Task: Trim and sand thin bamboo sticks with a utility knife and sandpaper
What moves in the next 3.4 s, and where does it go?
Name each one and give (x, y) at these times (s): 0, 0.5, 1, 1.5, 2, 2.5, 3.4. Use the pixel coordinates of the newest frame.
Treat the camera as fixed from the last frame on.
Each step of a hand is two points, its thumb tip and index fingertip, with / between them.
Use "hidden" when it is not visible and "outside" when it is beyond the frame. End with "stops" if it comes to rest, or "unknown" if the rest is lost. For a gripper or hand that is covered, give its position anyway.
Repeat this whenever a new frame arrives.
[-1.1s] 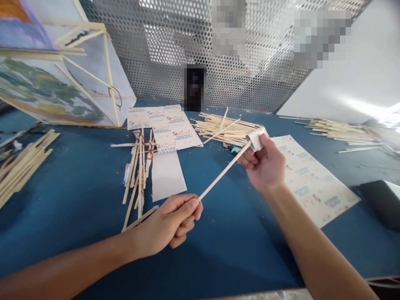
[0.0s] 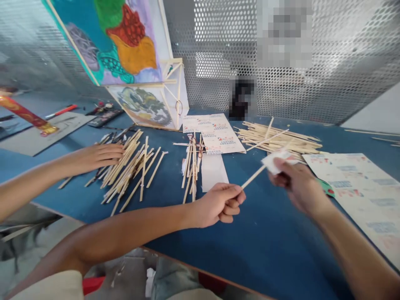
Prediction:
small folded sandpaper piece: (278, 160) (257, 175) (262, 178) (251, 173) (245, 172) (250, 183) (264, 175)
long thin bamboo stick: (260, 170) (259, 159) (277, 173) (263, 169) (250, 158) (258, 165) (261, 179)
bunch of bamboo sticks: (130, 169) (130, 169) (130, 169) (130, 169) (130, 169) (130, 169) (138, 167)
left hand: (246, 187)/(238, 202) (245, 188)/(241, 205) (252, 198)/(252, 216) (242, 189)/(243, 200) (234, 180)/(239, 173) (240, 184)/(237, 196) (156, 170)/(131, 154)
right hand: (268, 166)/(278, 190) (254, 174)/(267, 186) (259, 173)/(266, 193) (254, 170)/(261, 190) (244, 178)/(247, 190) (248, 179)/(260, 201) (259, 173)/(265, 190)

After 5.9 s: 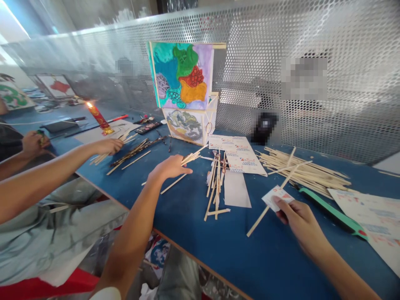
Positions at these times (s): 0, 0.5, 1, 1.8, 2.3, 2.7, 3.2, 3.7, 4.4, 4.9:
small folded sandpaper piece: (277, 197) (278, 198) (286, 196) (322, 175) (332, 180) (365, 170) (300, 198) (300, 201) (354, 177) (311, 194)
long thin bamboo stick: (277, 194) (278, 195) (281, 197) (296, 186) (304, 192) (313, 192) (307, 183) (316, 179) (315, 190) (313, 187)
bunch of bamboo sticks: (184, 163) (190, 161) (211, 172) stops
left hand: (187, 167)/(185, 163) (193, 171)/(192, 168) (225, 165)/(220, 160) (276, 202)/(268, 218) (279, 209)/(274, 230) (280, 210)/(275, 232) (281, 206)/(272, 227) (280, 209)/(271, 230) (278, 209)/(268, 231) (278, 211)/(267, 232)
right hand: (273, 197)/(278, 215) (274, 196)/(280, 216) (280, 193)/(285, 213) (305, 181)/(310, 195) (325, 180)/(337, 197) (329, 180)/(343, 203) (299, 192)/(311, 217) (320, 190)/(321, 214) (336, 188)/(324, 216) (313, 188)/(324, 218)

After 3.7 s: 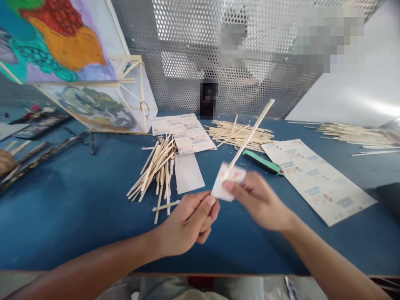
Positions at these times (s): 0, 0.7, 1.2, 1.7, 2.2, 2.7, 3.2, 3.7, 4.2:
small folded sandpaper piece: (227, 181) (266, 139) (237, 169) (292, 129) (226, 195) (226, 195) (226, 195) (229, 179) (232, 165)
long thin bamboo stick: (242, 148) (243, 160) (242, 157) (236, 154) (255, 156) (254, 164) (202, 199) (203, 192) (216, 197)
left hand: (216, 192)/(213, 216) (213, 194)/(209, 220) (214, 195)/(209, 221) (213, 186)/(209, 209) (210, 185)/(208, 197) (196, 165)/(193, 150) (204, 173)/(203, 184) (207, 182)/(208, 193) (220, 193)/(221, 208)
right hand: (245, 160)/(251, 180) (256, 155)/(253, 182) (240, 159)/(253, 183) (289, 117)/(292, 141) (251, 157)/(247, 165) (240, 184)/(231, 182) (212, 220)/(215, 217) unknown

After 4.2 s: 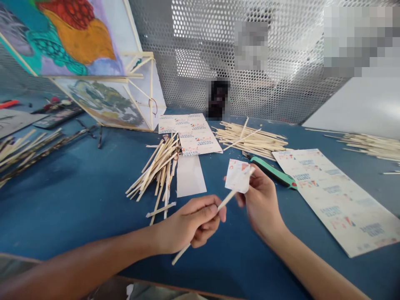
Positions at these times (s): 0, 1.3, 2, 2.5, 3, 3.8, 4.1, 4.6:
small folded sandpaper piece: (238, 176) (254, 167) (258, 162) (269, 155) (246, 170) (243, 174) (262, 154) (264, 160)
long thin bamboo stick: (217, 210) (229, 185) (235, 186) (240, 182) (226, 185) (225, 186) (234, 179) (237, 179)
left hand: (222, 206)/(221, 223) (219, 195)/(217, 216) (220, 203)/(215, 225) (222, 203)/(215, 225) (220, 199)/(213, 220) (219, 201)/(211, 222) (217, 202)/(209, 225) (214, 205)/(207, 229)
right hand: (232, 177)/(236, 176) (245, 170)/(249, 187) (250, 163)/(254, 180) (264, 155)/(266, 171) (253, 157)/(259, 170) (244, 165)/(252, 185) (248, 166)/(251, 189) unknown

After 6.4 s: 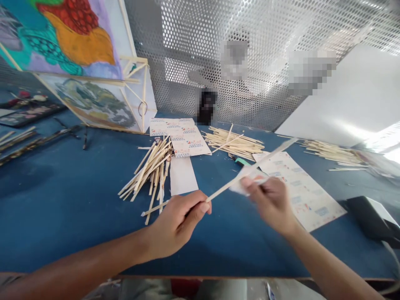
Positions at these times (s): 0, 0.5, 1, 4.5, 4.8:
small folded sandpaper piece: (248, 180) (368, 183) (353, 178) (232, 179) (229, 180)
long thin bamboo stick: (249, 171) (252, 184) (256, 188) hidden hidden
left hand: (207, 204)/(208, 217) (209, 205)/(215, 207) (210, 207)/(216, 206) unknown
right hand: (275, 155)/(283, 177) (361, 187)/(342, 202) (350, 179)/(329, 199) (231, 180)/(246, 190) (228, 181)/(243, 191)

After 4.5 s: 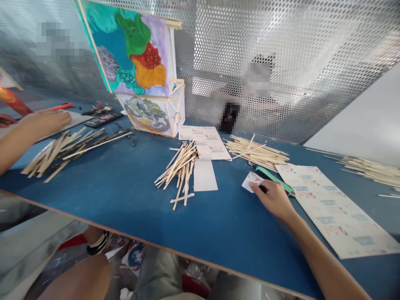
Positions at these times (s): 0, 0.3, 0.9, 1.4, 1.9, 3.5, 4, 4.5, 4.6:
small folded sandpaper piece: (252, 182) (249, 183) (237, 192) stops
short bamboo stick: (182, 197) (182, 197) (203, 188) (244, 193) (234, 193) (227, 194) (231, 200) (231, 194) (233, 195)
right hand: (250, 183)/(266, 195) (247, 184)/(262, 196) (252, 184)/(260, 197) (252, 196)/(255, 203) (237, 196)/(243, 205) (231, 290)/(222, 288) unknown

